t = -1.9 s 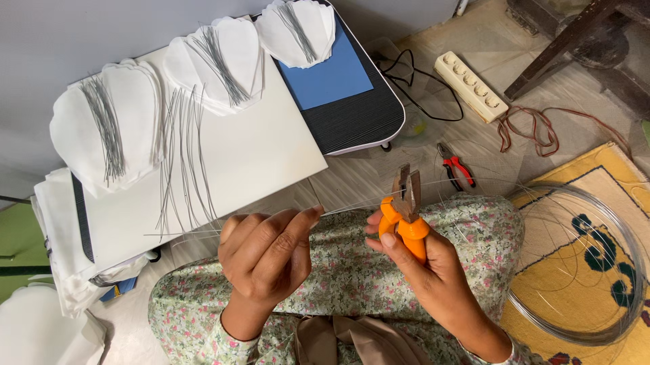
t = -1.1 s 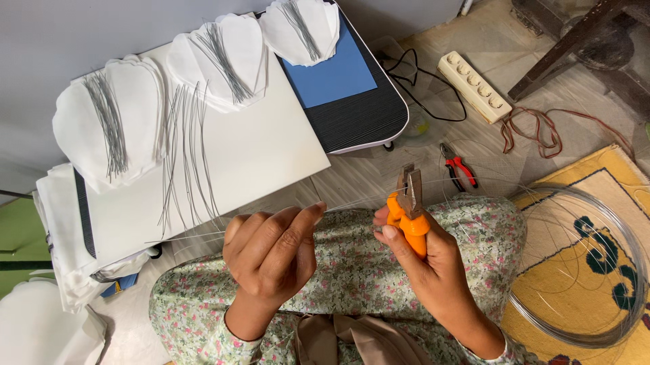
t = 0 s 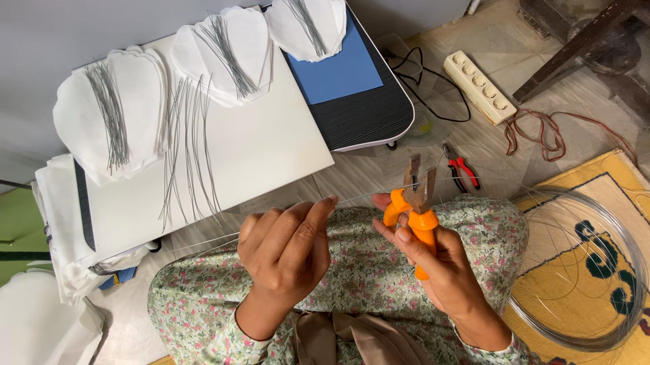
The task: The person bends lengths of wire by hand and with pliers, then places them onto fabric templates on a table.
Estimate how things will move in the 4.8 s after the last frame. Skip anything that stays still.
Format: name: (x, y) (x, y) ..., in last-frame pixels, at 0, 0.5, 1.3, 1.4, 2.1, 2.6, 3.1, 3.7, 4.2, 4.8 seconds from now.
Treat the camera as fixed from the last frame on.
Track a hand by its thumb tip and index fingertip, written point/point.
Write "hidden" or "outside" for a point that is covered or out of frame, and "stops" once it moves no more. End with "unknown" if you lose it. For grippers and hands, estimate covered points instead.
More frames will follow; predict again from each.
orange-handled pliers: (416, 206) (419, 210) (415, 206) (415, 204) (415, 201) (410, 203) (411, 204) (409, 196) (397, 189) (411, 182)
short straight wire piece: (320, 208) (324, 212) (329, 211) (329, 212) (326, 205) (325, 210) (330, 213) (326, 214) (303, 212) (305, 204)
long silver wire: (413, 185) (416, 190) (411, 186) (410, 185) (410, 178) (406, 185) (409, 187) (408, 176) (393, 177) (409, 171)
left hand: (309, 210)/(330, 198) (306, 219)/(332, 204) (320, 211)/(334, 204) (326, 211)/(337, 206) (321, 209)/(333, 200) (317, 216)/(332, 205) (329, 220)/(339, 206) (336, 219)/(343, 198) (333, 196)/(337, 188) (334, 192)/(347, 179)
right hand: (403, 233)/(388, 219) (402, 238)/(391, 226) (399, 231)/(390, 203) (400, 228)/(389, 229) (410, 229)/(417, 261) (404, 229)/(413, 259) (397, 222)/(396, 192) (388, 208)/(388, 196) (389, 190)/(386, 187) (392, 182)/(392, 179)

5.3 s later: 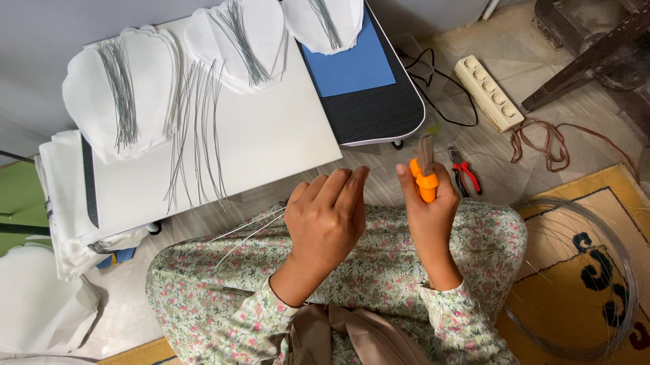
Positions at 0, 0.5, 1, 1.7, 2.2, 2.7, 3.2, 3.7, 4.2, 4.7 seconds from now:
orange-handled pliers: (426, 175) (420, 176) (416, 170) (408, 156) (426, 177) (393, 252) (388, 272) stops
short straight wire piece: (325, 195) (329, 186) (343, 175) (371, 143) (399, 153) (395, 153) (421, 175) (432, 196) (452, 210) (445, 204)
long silver wire: (422, 158) (417, 154) (427, 143) (437, 132) (458, 137) (464, 129) (504, 144) (519, 141) (507, 115) (516, 111)
left hand: (353, 182)/(366, 170) (351, 176)/(361, 170) (361, 166)/(374, 159) (380, 142)/(387, 140) (406, 146)/(412, 147) (405, 146)/(408, 152) (427, 167)/(432, 168) (437, 190)/(440, 183) (456, 200)/(455, 187) (446, 189)/(447, 180)
right hand: (400, 166)/(415, 168) (396, 165)/(412, 174) (397, 159)/(409, 171) (410, 155)/(413, 147) (429, 179)/(430, 175) (416, 260)/(418, 238) (526, 208)/(549, 179) (514, 184)/(504, 155) (504, 158)/(494, 137) (504, 147)/(492, 122)

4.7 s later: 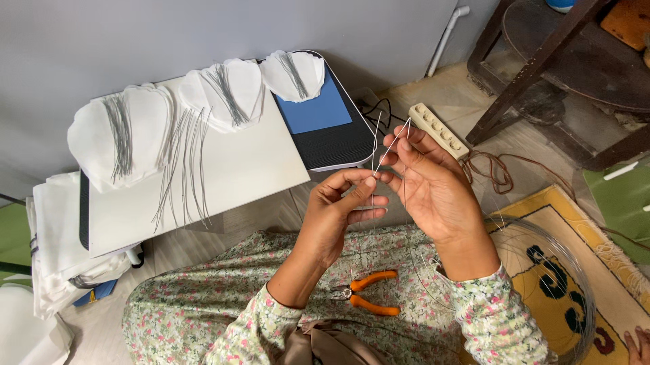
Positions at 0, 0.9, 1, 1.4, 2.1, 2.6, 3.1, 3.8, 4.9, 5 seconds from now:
short straight wire piece: (371, 188) (280, 132) (269, 131) (230, 163) (222, 157) stops
long silver wire: (408, 121) (415, 73) (408, 77) (395, 105) (362, 110) (371, 125) (384, 137) (389, 143) stops
left hand: (373, 179)/(377, 175) (261, 76)/(266, 72) (250, 73)/(254, 72) (219, 131)/(219, 133) (220, 134)/(218, 132) (126, 196)/(158, 171) (135, 199)/(159, 172) (134, 197)/(163, 172) (130, 198)/(155, 168) (128, 201)/(152, 172)
right hand: (402, 143)/(397, 130) (408, 102)/(409, 94) (403, 106)/(405, 98) (393, 134)/(391, 121) (363, 134)/(362, 124) (373, 148)/(372, 139) (386, 159)/(380, 149) (393, 163)/(386, 155) stops

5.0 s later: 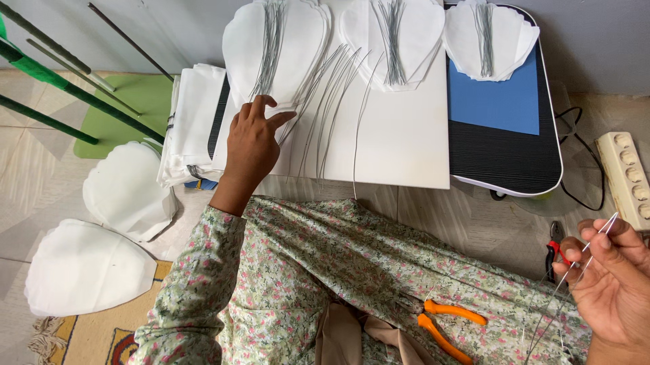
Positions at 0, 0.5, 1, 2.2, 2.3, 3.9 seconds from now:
long silver wire: (614, 215) (616, 218) (614, 219) (620, 224) (623, 225) (648, 233)
loose bunch of long cut wires: (321, 104) (323, 104) (323, 103) (329, 94) (328, 95) (587, 65)
left hand: (260, 135)/(292, 113) (269, 130)/(301, 112) (271, 131)/(301, 119) (296, 131)/(333, 108) (332, 121)/(347, 105) unknown
right hand: (598, 243)/(597, 226) (601, 247)/(598, 228) (596, 246)/(595, 230) (601, 251)/(601, 234) (604, 253)/(605, 236) (623, 260)/(623, 241)

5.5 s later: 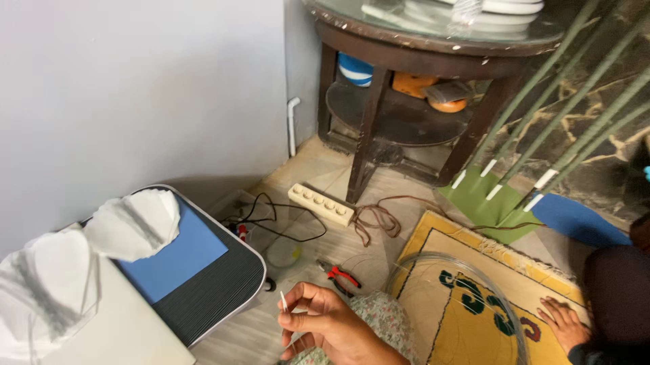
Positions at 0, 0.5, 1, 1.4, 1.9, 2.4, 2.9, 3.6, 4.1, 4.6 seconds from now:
long silver wire: (282, 294) (297, 279) (288, 257) (283, 263) (282, 271) (275, 260) (244, 234) (214, 241) (219, 218) (175, 188)
right hand: (278, 320)/(286, 309) (294, 307)/(299, 293) (282, 294)/(294, 273) (279, 300)/(289, 278) (282, 295)/(276, 282) (274, 281)/(266, 275) (243, 259)/(236, 254) (215, 289)/(207, 263) (215, 247)/(208, 236) (167, 225)/(165, 215)

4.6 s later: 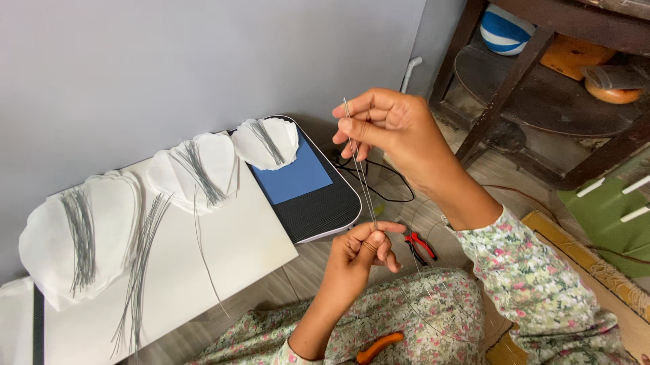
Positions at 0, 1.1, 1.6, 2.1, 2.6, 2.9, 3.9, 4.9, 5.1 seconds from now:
long silver wire: (345, 100) (330, 93) (333, 69) (327, 80) (312, 117) (317, 126) (341, 142) (340, 161) (341, 164)
left hand: (380, 231)/(402, 229) (365, 233)/(382, 229) (364, 236)/(383, 239) (365, 240)/(381, 243) (327, 183)/(331, 169) (318, 177)/(322, 178) (328, 205)/(327, 205) (278, 195)/(287, 192) (278, 197)/(288, 198)
right hand: (341, 125)/(337, 118) (324, 106)/(333, 111) (325, 86)/(334, 92) (320, 99)/(327, 103) (312, 132)/(309, 130) (318, 147)/(315, 131) (342, 169)/(351, 164) (350, 185)/(351, 180) (349, 188)/(351, 182)

